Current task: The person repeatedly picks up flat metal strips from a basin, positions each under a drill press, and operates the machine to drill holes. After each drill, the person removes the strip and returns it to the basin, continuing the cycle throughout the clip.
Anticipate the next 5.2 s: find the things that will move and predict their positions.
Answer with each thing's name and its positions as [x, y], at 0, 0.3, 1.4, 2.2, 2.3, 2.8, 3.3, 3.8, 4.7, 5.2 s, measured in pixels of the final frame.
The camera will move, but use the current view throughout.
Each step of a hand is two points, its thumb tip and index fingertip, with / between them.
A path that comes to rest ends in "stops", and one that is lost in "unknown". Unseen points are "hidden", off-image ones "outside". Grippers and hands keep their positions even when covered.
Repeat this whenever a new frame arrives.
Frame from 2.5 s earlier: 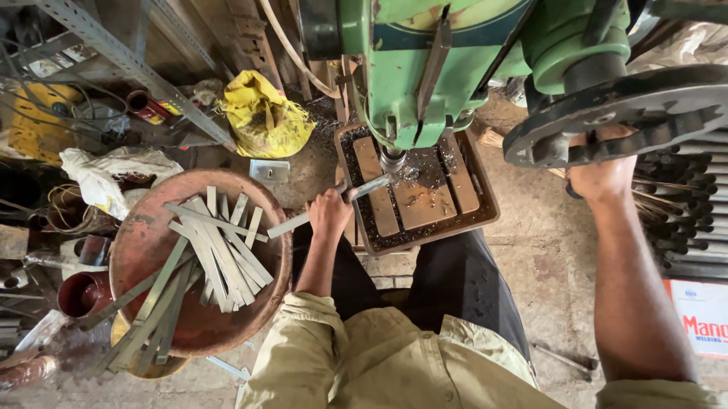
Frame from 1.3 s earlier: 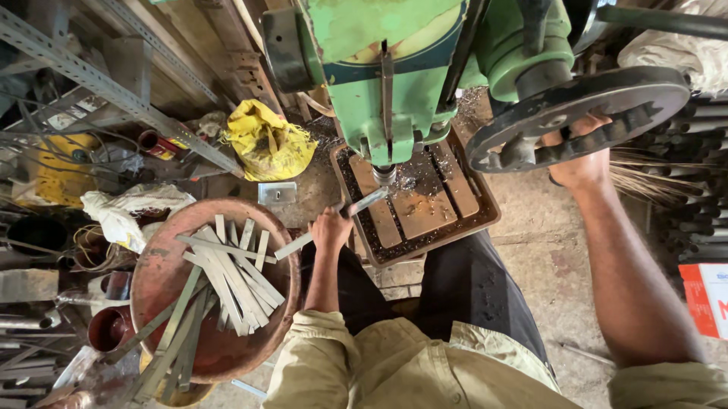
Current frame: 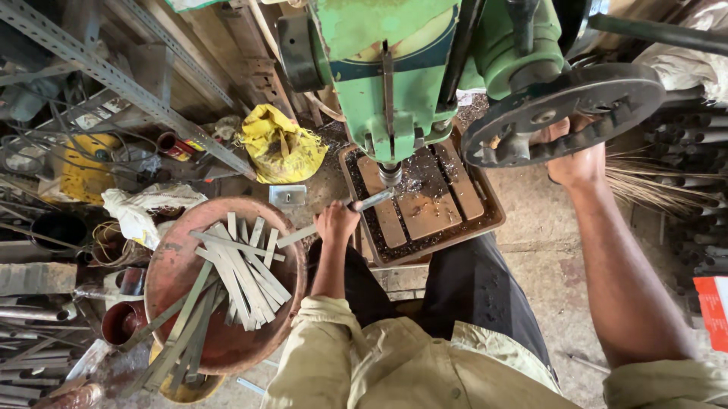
black drill press handwheel: [560, 116] [559, 113] [560, 114] [576, 118] [579, 117] [585, 115] [597, 118] [589, 116] [597, 118] [609, 113]
left hand: [355, 205]/[343, 212] [361, 201]/[346, 209] [341, 215]/[311, 218] [332, 219]/[306, 230] [331, 218]/[306, 227] [332, 219]/[304, 231] [336, 219]/[309, 226] [338, 217]/[318, 222] [368, 205]/[348, 215] [369, 202]/[344, 208]
right hand: [555, 107]/[546, 124] [554, 106]/[544, 115] [574, 119]/[572, 146] [571, 124]/[564, 142] [572, 126]/[564, 145] [570, 118]/[561, 147] [574, 131]/[570, 141] [564, 124]/[562, 133] [577, 123]/[570, 156] [578, 124]/[576, 148]

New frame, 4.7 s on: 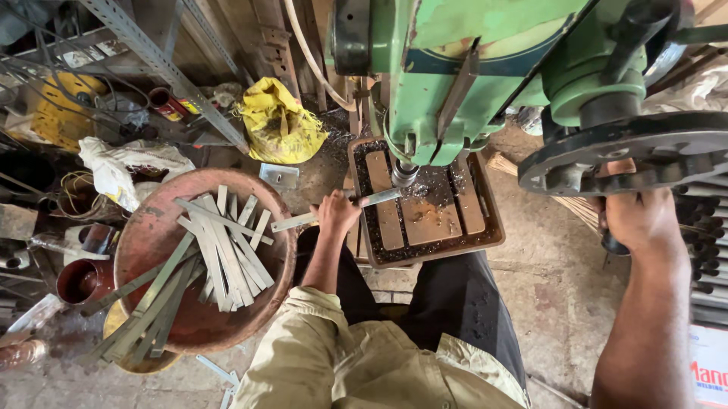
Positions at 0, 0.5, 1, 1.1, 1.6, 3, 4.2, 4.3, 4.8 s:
black drill press handwheel: [637, 153] [644, 150] [641, 156] [641, 156] [641, 155] [626, 145] [585, 142] [585, 142] [594, 133]
left hand: [370, 198]/[347, 204] [371, 196]/[343, 197] [371, 196]/[346, 202] [370, 196]/[346, 202] [371, 196]/[343, 195] [362, 194]/[346, 201] [241, 320]/[232, 318] [234, 313]/[224, 314] [241, 255]/[225, 258]
right hand: [615, 154]/[598, 186] [611, 156]/[601, 179] [589, 165]/[600, 159] [587, 164]/[600, 158] [585, 161]/[600, 159] [591, 147]/[583, 154] [601, 162]/[598, 189] [594, 158]/[591, 188] [578, 142]/[568, 183]

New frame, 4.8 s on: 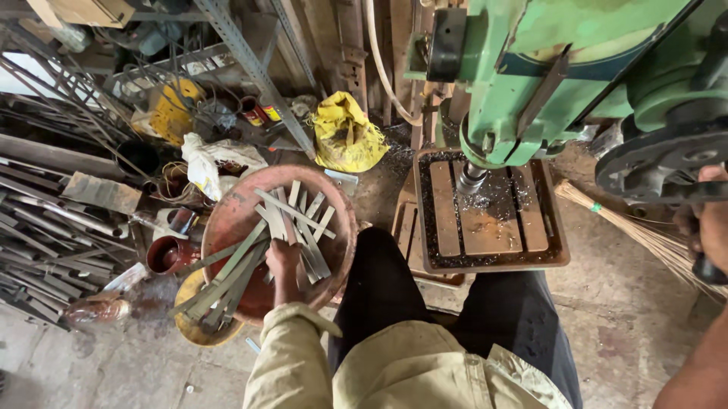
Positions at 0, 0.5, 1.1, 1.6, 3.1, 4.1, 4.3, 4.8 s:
black drill press handwheel: [688, 161] [705, 174] [707, 175] [710, 182] outside [706, 198] [691, 199] [672, 196]
flat metal strip: [278, 227] [257, 232] [389, 218] [393, 212] [405, 214] [398, 215] stops
left hand: [299, 245]/[285, 245] [272, 270]/[267, 266] [414, 219]/[408, 206] [416, 212]/[411, 201] [425, 214]/[408, 213] [420, 213]/[411, 210] stops
right hand: [668, 169]/[650, 212] [690, 193]/[677, 217] [712, 177]/[688, 209] [706, 184]/[687, 196] [718, 182]/[698, 213] [690, 188]/[695, 175] [682, 190]/[685, 179] [686, 184]/[685, 176]

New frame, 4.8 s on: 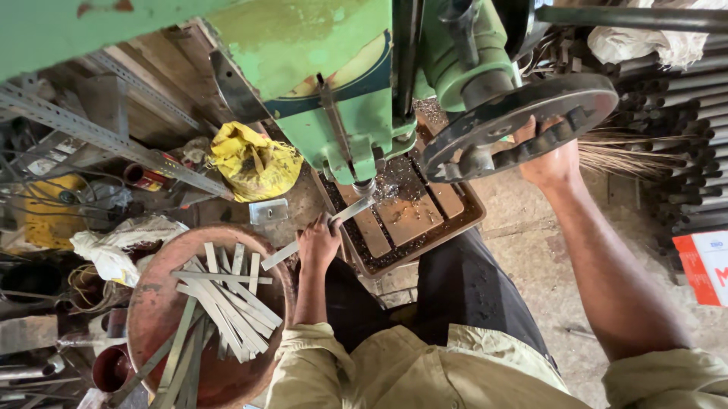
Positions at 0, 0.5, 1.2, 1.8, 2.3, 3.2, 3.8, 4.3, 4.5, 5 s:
black drill press handwheel: [518, 128] [478, 132] [498, 126] [513, 125] [507, 117] [526, 113] [549, 106] [545, 110] [545, 105] [539, 116]
flat metal strip: [317, 233] [319, 231] [318, 230] [319, 231] [255, 199] [316, 227] [319, 224] [320, 224] [315, 222] [313, 227]
left hand: [338, 219]/[329, 220] [338, 219]/[329, 221] [336, 217]/[326, 218] [340, 216]/[326, 223] [269, 220]/[261, 214] [292, 244]/[296, 239] [291, 249]/[298, 238] [320, 227]/[290, 245] [318, 223]/[288, 235] [331, 216]/[324, 218]
right hand: [521, 115]/[519, 107] [517, 109]/[512, 103] [513, 110]/[512, 103] [514, 115]/[516, 99] [540, 115]/[540, 123] [531, 120]/[532, 128] [532, 118]/[530, 140] [527, 122]/[525, 123] [526, 117]/[523, 124] [519, 115]/[519, 126]

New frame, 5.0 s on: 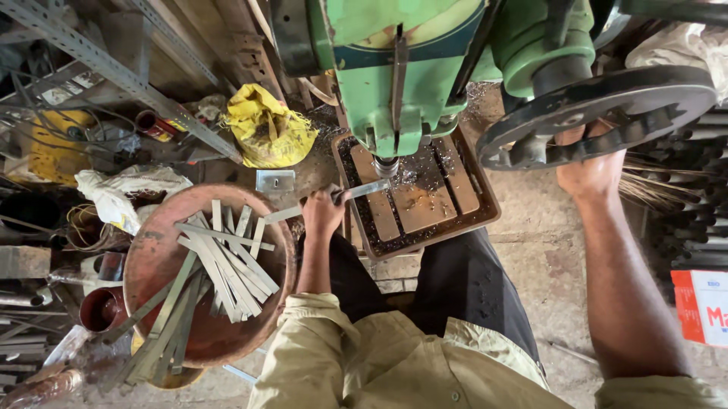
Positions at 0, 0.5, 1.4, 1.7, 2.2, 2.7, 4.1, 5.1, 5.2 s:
black drill press handwheel: [591, 118] [594, 119] [586, 111] [582, 109] [571, 101] [553, 96] [588, 99] [574, 115] [579, 114]
flat metal strip: hidden hidden hidden hidden hidden hidden [229, 281] [335, 213] [333, 211]
left hand: [347, 192]/[339, 193] [353, 192]/[344, 191] [355, 189]/[343, 193] [355, 189]/[336, 196] [356, 191]/[338, 198] [342, 197]/[332, 203] [233, 282]/[233, 284] [353, 201]/[343, 202] [353, 202]/[344, 200]
right hand: [571, 114]/[566, 127] [572, 114]/[565, 126] [566, 107]/[554, 133] [564, 107]/[554, 128] [562, 106]/[553, 105] [578, 129]/[581, 131] [593, 110]/[589, 145] [591, 116]/[581, 150] [589, 117]/[582, 148]

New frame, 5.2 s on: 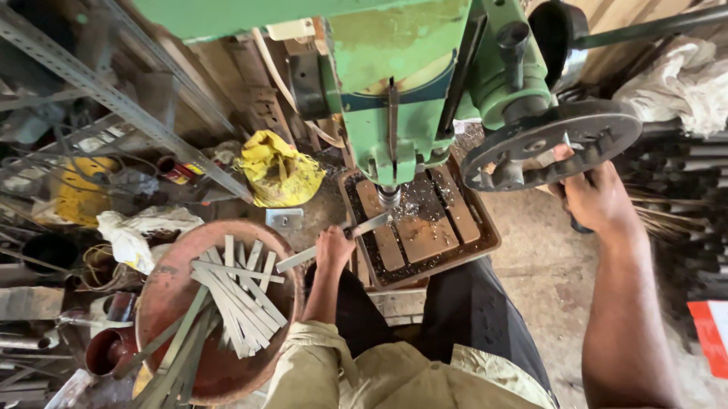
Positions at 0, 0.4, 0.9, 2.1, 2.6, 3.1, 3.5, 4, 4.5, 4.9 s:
black drill press handwheel: [549, 145] [559, 148] [562, 149] [570, 144] [575, 146] [563, 159] [551, 153] [557, 151] [549, 142] [550, 144]
flat metal strip: [333, 242] [333, 241] [332, 242] [333, 239] [333, 240] [335, 247] [334, 240] [335, 240] [321, 231] [289, 209]
left hand: [352, 233]/[344, 232] [358, 227]/[342, 226] [354, 228]/[348, 226] [358, 224]/[342, 236] [355, 225]/[346, 225] [354, 233]/[340, 244] [354, 222]/[337, 234] [356, 225]/[341, 232] [332, 221]/[326, 227] [289, 212]/[268, 209]
right hand: [558, 148]/[556, 176] [558, 153]/[553, 168] [551, 163]/[551, 152] [541, 156]/[552, 148] [546, 155]/[562, 142] [541, 157]/[558, 140] [539, 150]/[557, 141] [536, 153]/[543, 135] [568, 173]/[575, 157] [558, 173]/[565, 153]

